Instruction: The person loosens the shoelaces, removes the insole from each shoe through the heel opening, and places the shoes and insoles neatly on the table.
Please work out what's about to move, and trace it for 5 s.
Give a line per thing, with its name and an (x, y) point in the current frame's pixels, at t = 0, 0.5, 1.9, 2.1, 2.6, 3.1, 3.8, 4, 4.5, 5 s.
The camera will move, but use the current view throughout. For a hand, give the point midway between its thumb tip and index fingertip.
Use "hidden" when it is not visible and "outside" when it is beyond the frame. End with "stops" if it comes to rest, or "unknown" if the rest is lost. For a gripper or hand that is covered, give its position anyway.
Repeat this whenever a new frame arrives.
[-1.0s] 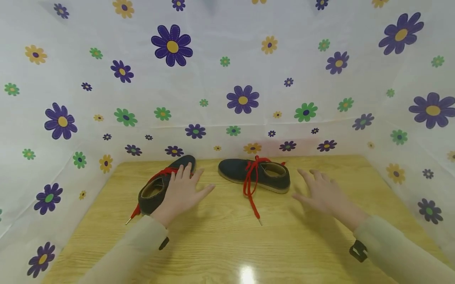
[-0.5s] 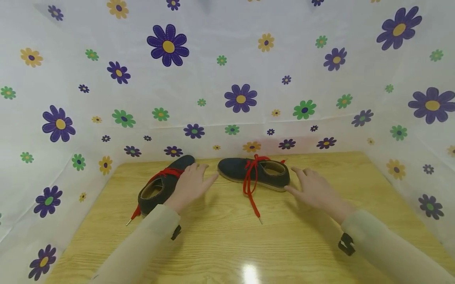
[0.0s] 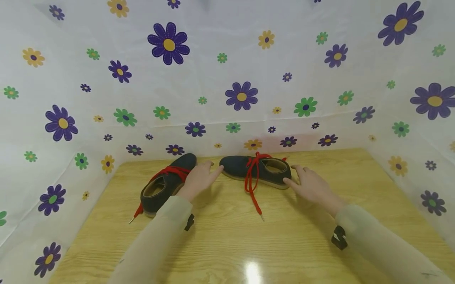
navy shoe with red laces: (255, 170) (255, 171) (253, 172) (253, 173) (251, 179) (250, 186) (248, 199) stops
red shoelace: (254, 166) (254, 167) (254, 168) (254, 168) (253, 173) (253, 179) (250, 192) stops
left hand: (212, 163) (214, 162) (215, 166) (214, 168) (211, 175) (207, 183) (203, 199) (203, 200) (203, 202) (206, 198)
right hand: (277, 170) (276, 168) (277, 167) (278, 167) (277, 172) (278, 176) (276, 188) stops

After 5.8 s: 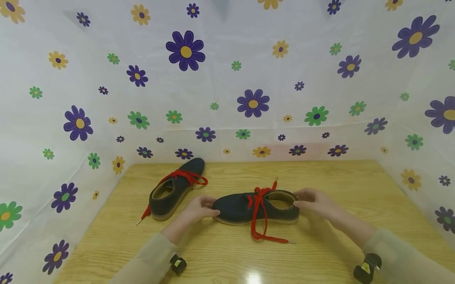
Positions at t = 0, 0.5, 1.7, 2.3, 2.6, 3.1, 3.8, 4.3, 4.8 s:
right hand: (284, 194) (279, 183) (259, 183) (256, 187) (256, 189) (256, 191) (259, 187) (259, 184) (257, 189)

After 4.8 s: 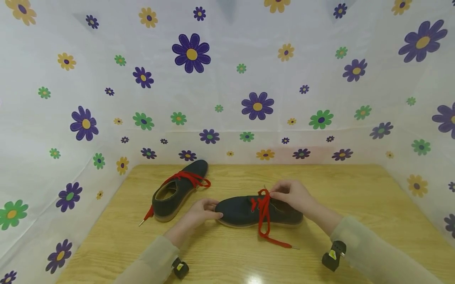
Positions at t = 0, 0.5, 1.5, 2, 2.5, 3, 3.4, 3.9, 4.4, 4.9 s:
right hand: (260, 191) (266, 183) (261, 189) (267, 181) (260, 190) (264, 184) (266, 181) (260, 187) (260, 190) (266, 182)

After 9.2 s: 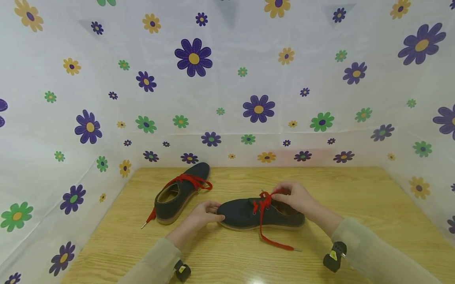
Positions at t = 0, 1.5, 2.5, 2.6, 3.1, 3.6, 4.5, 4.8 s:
right hand: (261, 193) (268, 183) (273, 177) (275, 175) (284, 160) (285, 162) (265, 181) (261, 185)

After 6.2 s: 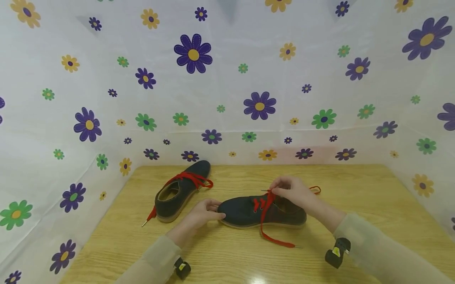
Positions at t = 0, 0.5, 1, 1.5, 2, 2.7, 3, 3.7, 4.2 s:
right hand: (261, 187) (260, 193) (265, 194) (259, 194) (259, 195) (261, 192) (262, 191) (262, 189) (262, 197)

